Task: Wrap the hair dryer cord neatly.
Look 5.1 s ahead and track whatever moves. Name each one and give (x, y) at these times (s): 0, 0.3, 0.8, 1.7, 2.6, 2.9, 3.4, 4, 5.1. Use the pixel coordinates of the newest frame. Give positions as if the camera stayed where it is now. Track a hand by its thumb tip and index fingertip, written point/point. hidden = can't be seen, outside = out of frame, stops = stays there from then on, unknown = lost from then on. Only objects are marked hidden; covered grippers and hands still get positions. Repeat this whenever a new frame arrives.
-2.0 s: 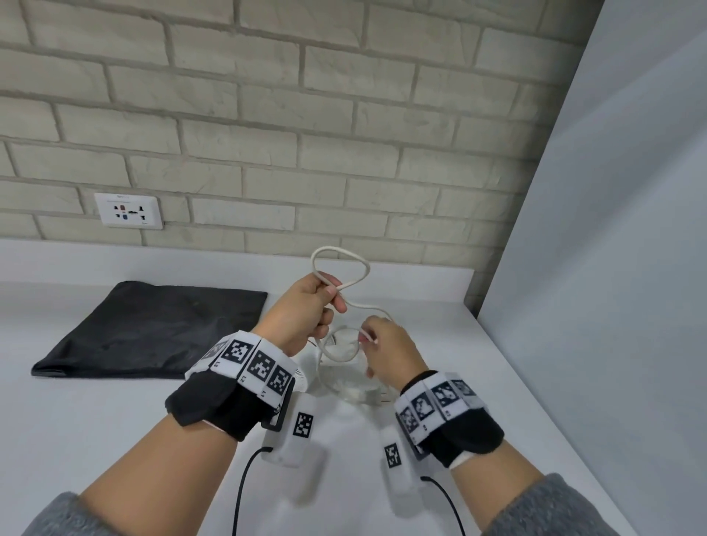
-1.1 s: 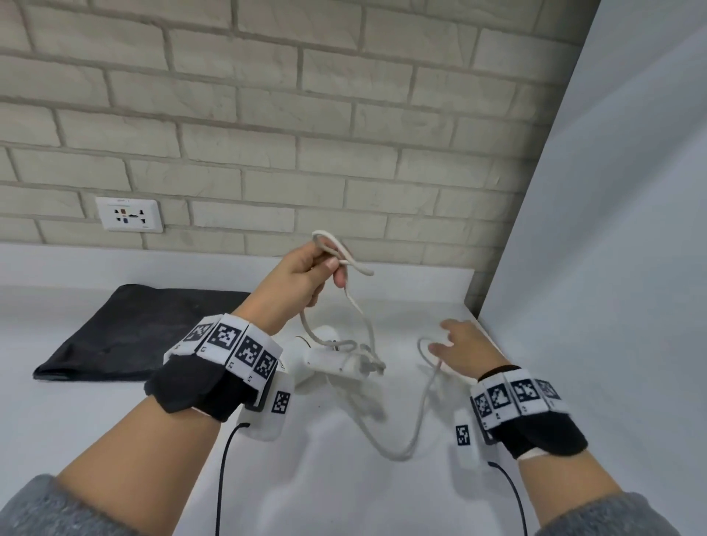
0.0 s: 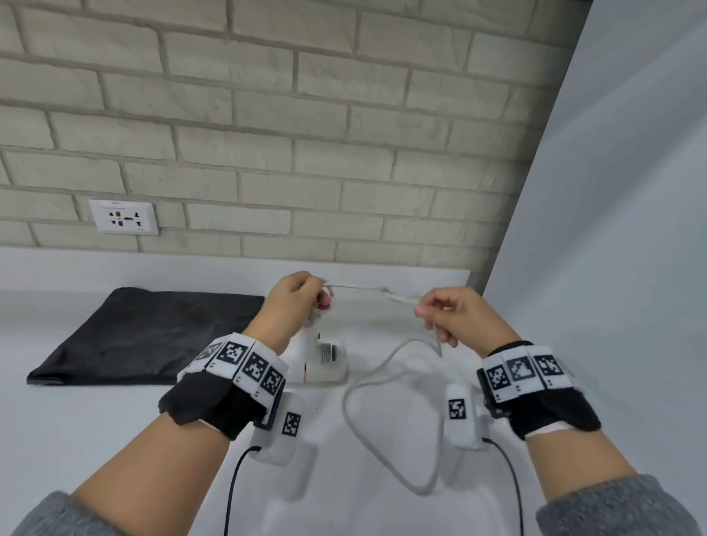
white hair dryer with cord: (318, 356) (307, 369) (314, 373) (314, 379) (324, 389) (319, 384) (314, 396) (315, 373) (352, 398)
left hand: (319, 279)/(328, 297) (284, 271)/(293, 284) (300, 264)/(314, 274) (316, 268)/(334, 289) (267, 264)/(272, 270) (288, 276)/(295, 269) (342, 279)/(335, 300) (264, 259)/(266, 260) (356, 286)/(343, 290)
right hand: (415, 304)/(419, 313) (449, 359)/(457, 358) (486, 206)/(483, 196) (348, 305)/(342, 316) (350, 301)/(350, 314) (351, 297)/(350, 306) (347, 295)/(347, 307) (365, 305)/(371, 319) (387, 276)/(364, 291)

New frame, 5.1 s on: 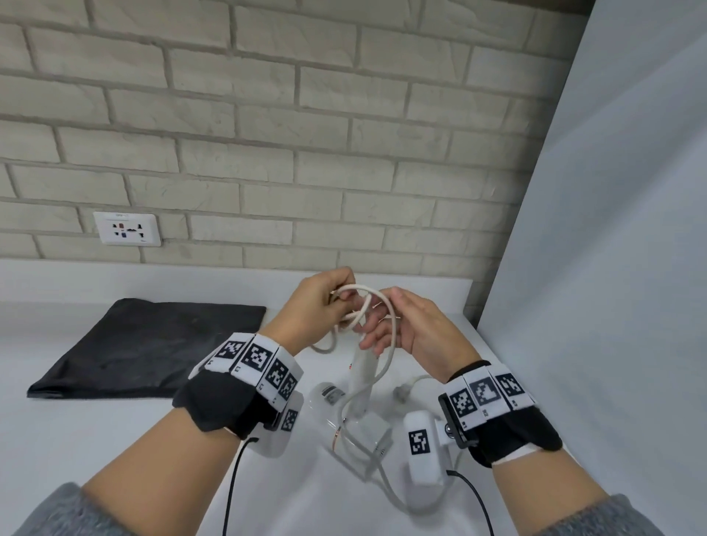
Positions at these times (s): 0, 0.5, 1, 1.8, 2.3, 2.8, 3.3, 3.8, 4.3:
white hair dryer with cord: (353, 413) (355, 419) (354, 415) (356, 415) (354, 411) (354, 414) (341, 405) stops
left hand: (358, 299)/(345, 303) (379, 275)/(374, 308) (357, 307)/(337, 297) (370, 289)/(366, 305) (345, 269)/(353, 287) (326, 260)/(338, 281) (296, 263)/(307, 280) (323, 261)/(332, 281) (318, 266)/(325, 286)
right hand: (388, 289)/(365, 304) (380, 308)/(369, 311) (392, 291)/(430, 322) (433, 224)/(432, 266) (464, 291)/(460, 268) (372, 276)/(374, 288) (459, 344)/(461, 360) (351, 321)/(348, 321) (443, 257)/(435, 259)

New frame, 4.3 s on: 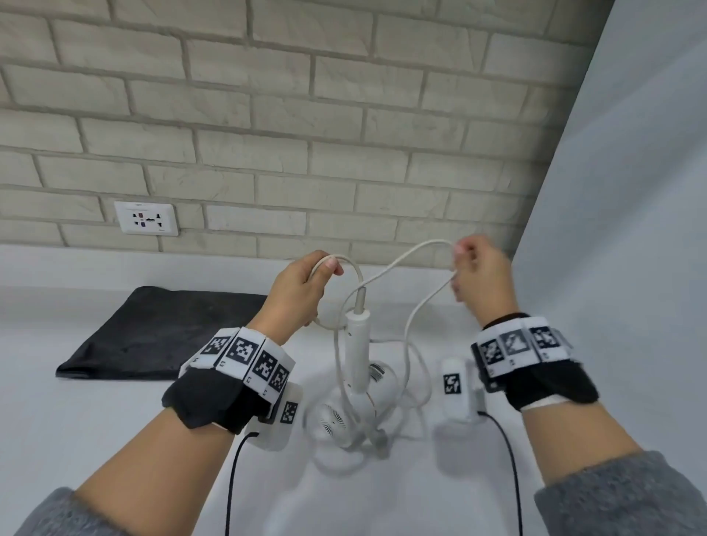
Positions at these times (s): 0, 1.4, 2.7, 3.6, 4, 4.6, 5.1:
white hair dryer with cord: (357, 393) (359, 399) (323, 381) (336, 417) (326, 409) (299, 380) (315, 412)
left hand: (334, 254)/(340, 274) (361, 244)/(366, 257) (320, 249)/(326, 269) (371, 276)/(375, 309) (326, 250)/(332, 281) (334, 254)/(343, 273) (311, 251)/(310, 274)
right hand: (458, 247)/(450, 249) (356, 302)/(343, 302) (356, 340)/(333, 334) (364, 241)/(383, 241) (351, 321)/(346, 320) (375, 295)/(368, 300) (417, 313)/(429, 318)

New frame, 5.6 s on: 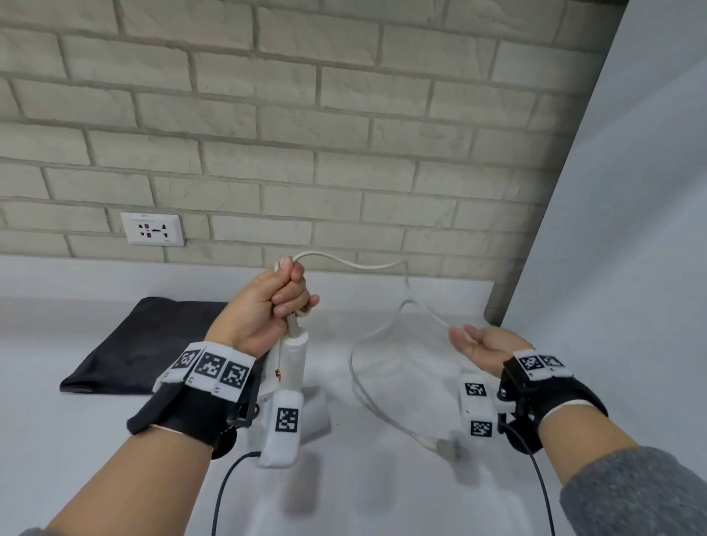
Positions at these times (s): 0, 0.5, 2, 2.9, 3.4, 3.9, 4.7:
white hair dryer with cord: (295, 385) (304, 388) (312, 420) (321, 406) (324, 420) (336, 440) (329, 417)
left hand: (291, 258)/(297, 276) (313, 263)/(318, 283) (349, 276)/(366, 278) (319, 266)/(344, 256) (368, 284)/(389, 283) (356, 280)/(353, 311) (374, 267)/(382, 309)
right hand: (466, 332)/(458, 322) (415, 323)/(420, 318) (391, 316)/(385, 321) (358, 349)/(348, 349) (366, 301)/(365, 316) (357, 298)/(351, 310) (404, 265)/(406, 268)

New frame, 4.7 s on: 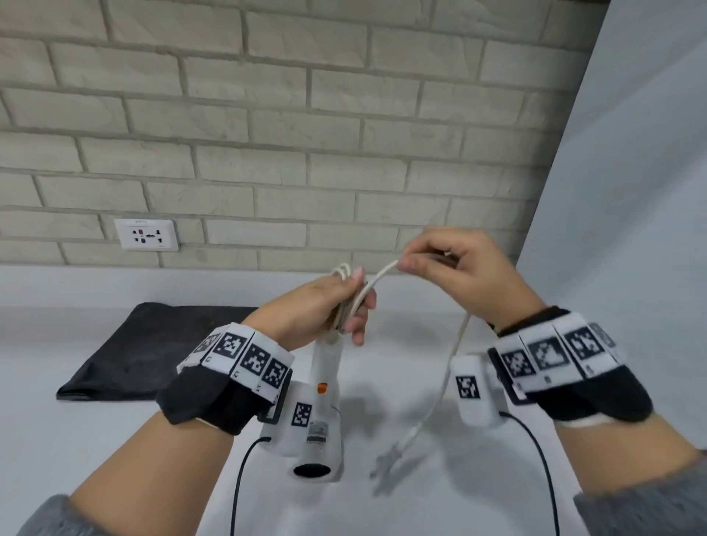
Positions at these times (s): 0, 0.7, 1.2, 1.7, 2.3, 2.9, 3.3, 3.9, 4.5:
white hair dryer with cord: (324, 416) (330, 446) (334, 441) (333, 432) (335, 431) (335, 432) (330, 431) (322, 427) (321, 399)
left hand: (365, 267)/(374, 308) (345, 266)/(342, 301) (351, 272)/(347, 299) (353, 269)/(357, 287) (358, 270)/(360, 285) (363, 274)/(356, 286) (353, 275)/(342, 286) (328, 263)/(325, 283) (326, 266)/(334, 280)
right hand: (394, 264)/(396, 267) (355, 289)/(342, 299) (359, 314)/(348, 313) (362, 307)/(350, 297) (357, 309)/(352, 293) (367, 299)/(377, 305) (394, 306)/(393, 292) (477, 281)/(451, 290) (382, 317)/(363, 315)

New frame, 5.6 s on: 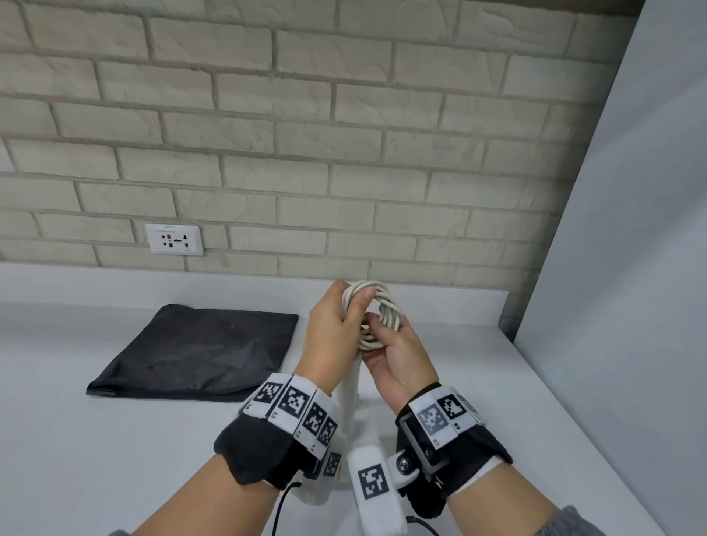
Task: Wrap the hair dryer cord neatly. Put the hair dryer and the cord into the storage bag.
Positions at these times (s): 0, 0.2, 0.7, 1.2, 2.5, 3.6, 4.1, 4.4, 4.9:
white hair dryer with cord: (349, 409) (348, 413) (350, 438) (357, 441) (356, 368) (391, 366) (392, 368) (395, 364) (398, 356)
left hand: (370, 283)/(369, 299) (366, 282)/(360, 302) (370, 292)/(358, 314) (365, 289)/(355, 312) (346, 282)/(346, 289) (314, 339)/(338, 345) (345, 383)/(360, 389) (348, 378)/(355, 385) (368, 360)/(381, 378)
right hand: (366, 315)/(362, 295) (374, 311)/(362, 296) (377, 334)/(382, 304) (394, 356)/(395, 336) (339, 378)/(326, 403) (358, 396)/(347, 409) (356, 378)/(349, 390) (358, 401)/(353, 394) (367, 387)/(374, 381)

